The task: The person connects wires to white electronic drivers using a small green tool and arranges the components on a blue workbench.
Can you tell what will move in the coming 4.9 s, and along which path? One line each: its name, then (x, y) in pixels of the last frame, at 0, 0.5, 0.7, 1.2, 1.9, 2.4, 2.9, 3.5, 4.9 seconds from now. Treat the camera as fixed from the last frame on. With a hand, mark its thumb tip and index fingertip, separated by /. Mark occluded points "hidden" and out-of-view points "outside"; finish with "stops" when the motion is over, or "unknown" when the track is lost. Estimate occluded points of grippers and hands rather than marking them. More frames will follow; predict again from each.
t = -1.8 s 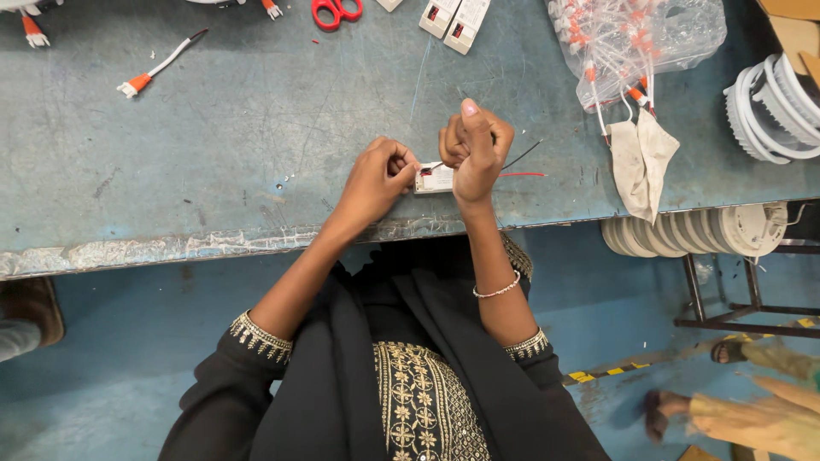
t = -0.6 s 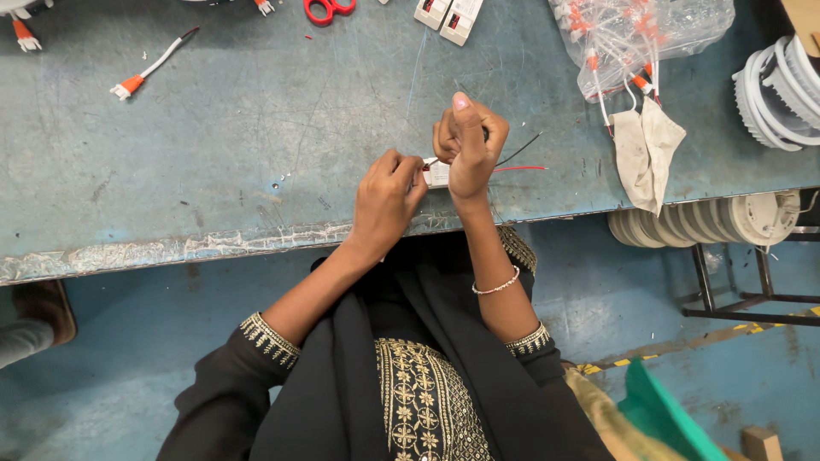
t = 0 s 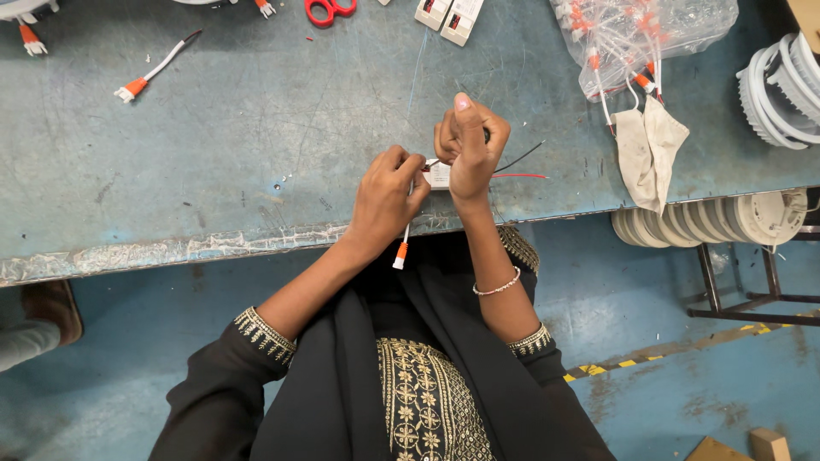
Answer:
green-handled screwdriver: (461, 150) (464, 147) (464, 147) (465, 146) (468, 146) (470, 146) (472, 145) (471, 141) (474, 139)
white wire with orange connector: (407, 228) (406, 229) (418, 224) (420, 219) (422, 223) (375, 195) (370, 192) (372, 186) (375, 177)
left hand: (421, 174)/(421, 164) (420, 173)/(417, 165) (420, 173)/(414, 166) (420, 177)/(417, 167) (421, 177)/(420, 168) (405, 183)/(423, 164) (417, 167)/(410, 167) (419, 161)/(412, 165) (417, 160)/(411, 158)

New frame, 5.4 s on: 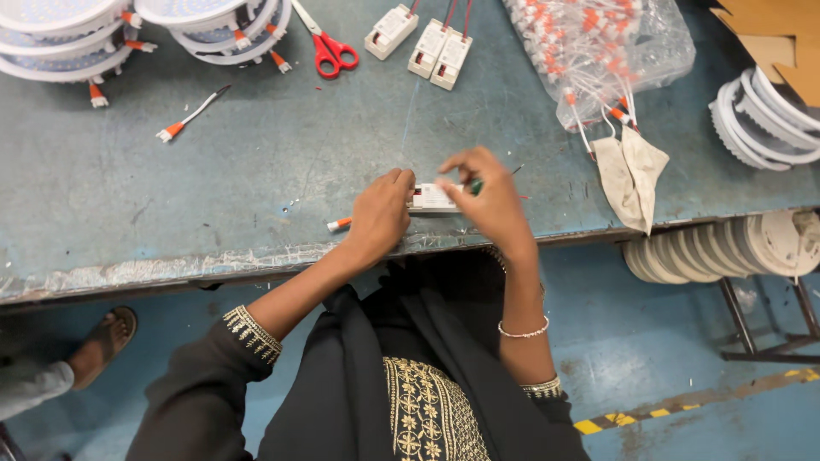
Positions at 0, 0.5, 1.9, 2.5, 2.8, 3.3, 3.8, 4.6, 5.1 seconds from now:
green-handled screwdriver: (473, 187) (455, 212) (477, 193) (515, 123) (511, 35) hidden hidden hidden (608, 240)
white LED driver with red and black leads: (436, 197) (431, 202) (454, 181) (483, 127) (482, 49) outside stops
white wire with orange connector: (368, 213) (366, 216) (388, 192) (439, 67) outside outside outside hidden hidden
white LED driver with red and black leads: (451, 60) (451, 60) (451, 60) (451, 60) (451, 60) (451, 60) (457, 142) (440, 191) (444, 192)
white LED driver with red and black leads: (429, 49) (429, 49) (429, 49) (429, 49) (429, 49) (429, 49) (459, 115) (437, 167) (437, 165)
white LED driver with red and black leads: (391, 31) (391, 31) (391, 31) (391, 31) (391, 31) (391, 31) (426, 82) (421, 139) (431, 139)
white wire with orange connector: hidden hidden hidden hidden hidden hidden hidden (578, 130) (550, 181)
left hand: (407, 193)/(409, 188) (411, 194)/(407, 188) (437, 175)/(439, 160) (356, 209)/(352, 194) (356, 216)/(354, 200) (353, 216)/(354, 207) (347, 220)/(349, 212) (430, 218)/(437, 140) (482, 221)/(493, 162)
right hand: (441, 184)/(450, 172) (430, 217)/(436, 184) (446, 195)/(456, 167) (477, 129)/(484, 120) (476, 40)/(483, 48) (406, 42)/(406, 13) (437, 101)/(455, 84) (580, 159)/(596, 154) (575, 215)/(580, 210)

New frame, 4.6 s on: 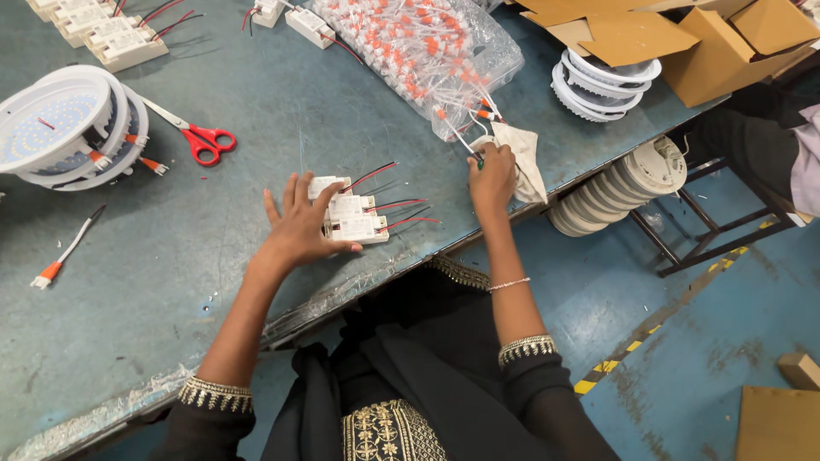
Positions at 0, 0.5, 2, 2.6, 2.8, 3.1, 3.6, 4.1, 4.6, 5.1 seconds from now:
green-handled screwdriver: hidden (511, 220) (394, 276) (391, 277) (419, 241) (406, 243) (383, 237) (394, 227) (369, 232) (365, 229)
white LED driver with red and black leads: (359, 229) (362, 229) (362, 229) (362, 229) (362, 229) (362, 229) (362, 241) (368, 249) stops
white wire with orange connector: (459, 136) (446, 188) (379, 246) (336, 247) (348, 254) (359, 271) (317, 260) (324, 280) stops
left hand: (360, 257)/(340, 185) (401, 244)/(390, 190) (374, 242)/(379, 239) (351, 235)/(353, 230) (362, 248)/(364, 244) (379, 269)/(377, 272) (325, 252)/(328, 254) (342, 257)/(338, 256) stops
right hand: (470, 158)/(481, 150) (478, 208)/(480, 203) (396, 241)/(395, 245) (394, 232)/(384, 239) (386, 234)/(377, 234) (372, 248)/(373, 246) (362, 259)/(361, 228) (420, 171)/(424, 219) (374, 188)/(390, 232) (369, 196)/(387, 237)

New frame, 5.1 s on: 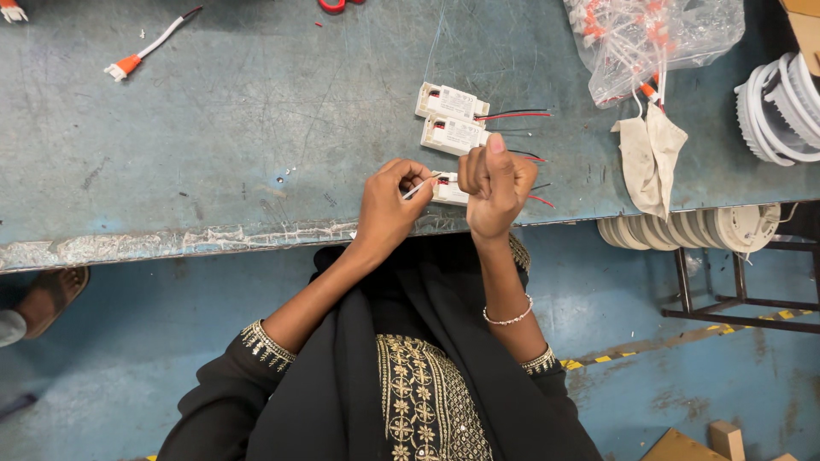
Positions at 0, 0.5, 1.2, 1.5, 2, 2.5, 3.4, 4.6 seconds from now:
white wire with orange connector: (401, 200) (398, 202) (383, 188) (389, 191) (389, 191) (392, 195) (385, 199) hidden
right hand: (503, 142)/(492, 192) (501, 131)/(492, 181) (501, 126)/(494, 178) (511, 137)/(499, 185) (497, 124)/(492, 174) (493, 120)/(490, 172) (490, 120)/(488, 169) (495, 126)/(491, 173)

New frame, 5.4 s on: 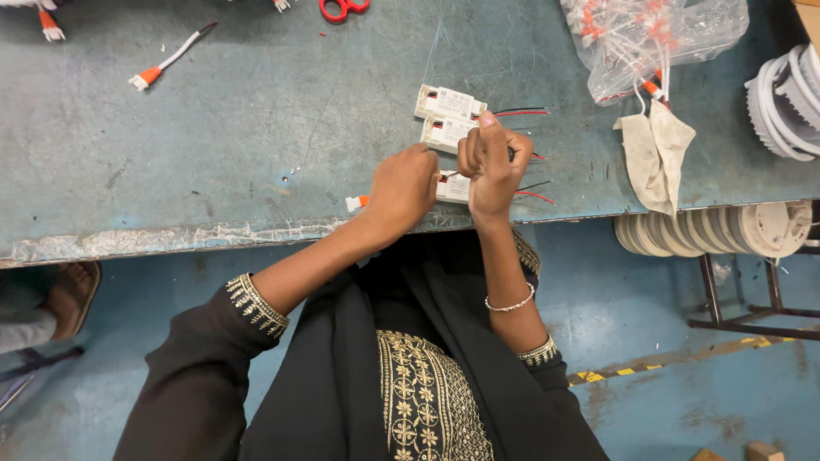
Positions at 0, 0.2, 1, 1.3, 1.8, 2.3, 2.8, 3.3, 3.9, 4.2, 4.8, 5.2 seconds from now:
green-handled screwdriver: (484, 163) (502, 167) (487, 208) (487, 213) (487, 211) (505, 205) outside (614, 47) (711, 130) (607, 199) (534, 224) (524, 218)
white LED driver with red and black leads: (459, 188) (459, 188) (460, 191) (461, 193) (462, 193) (472, 184) outside outside outside hidden hidden hidden
white wire with orange connector: (388, 195) (389, 197) (384, 194) (385, 189) (383, 190) (390, 180) outside outside hidden hidden hidden hidden
white wire with orange connector: hidden hidden hidden hidden hidden hidden hidden hidden (645, 90) (551, 153) (452, 223) (467, 208)
left hand: (433, 173)/(428, 175) (430, 178)/(430, 174) (436, 183)/(431, 178) (438, 187)/(431, 182) (435, 185)/(432, 178) (428, 188)/(428, 170) (379, 195)/(378, 175) (375, 202)/(379, 189) (376, 195)/(381, 185) (423, 184)/(430, 166) (473, 196)/(477, 187) (474, 203)/(474, 199)
right hand: (492, 116)/(492, 164) (527, 119)/(522, 168) (459, 210)/(468, 175) (460, 211)/(470, 176) (459, 209)/(471, 176) (467, 205)/(482, 167) outside (676, 30)/(673, 26) (664, 95)/(664, 92) (567, 196)/(568, 192) (498, 205)/(501, 198) (491, 196)/(491, 194)

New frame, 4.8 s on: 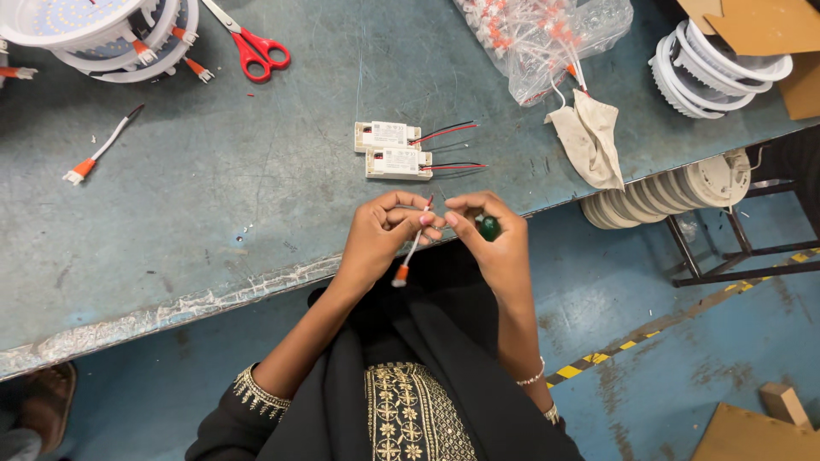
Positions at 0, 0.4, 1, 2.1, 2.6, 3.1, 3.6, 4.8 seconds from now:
green-handled screwdriver: (488, 228) (476, 225) (447, 245) (475, 239) (482, 224) (449, 179) hidden (465, 208)
white LED driver with red and black leads: (398, 163) (398, 163) (398, 163) (398, 163) (398, 163) (398, 163) (406, 200) (413, 214)
white LED driver with red and black leads: (387, 136) (387, 136) (387, 136) (387, 136) (387, 136) (387, 136) (386, 177) (391, 182)
white wire with orange connector: (414, 243) (422, 227) (426, 223) (413, 231) (407, 229) (373, 244) (359, 215) (373, 218)
left hand: (426, 214)/(429, 205) (428, 220)/(428, 217) (425, 222)/(429, 221) (415, 227)/(419, 224) (409, 230)/(411, 230) (386, 238)/(388, 239) (368, 214)/(369, 215) (388, 215)/(388, 216)
right hand: (450, 218)/(452, 210) (440, 211)/(441, 209) (447, 213)/(443, 214) (435, 229)/(440, 227) (445, 221)/(438, 218) (416, 182)/(419, 179) (409, 220)/(409, 185) (437, 192)/(437, 203)

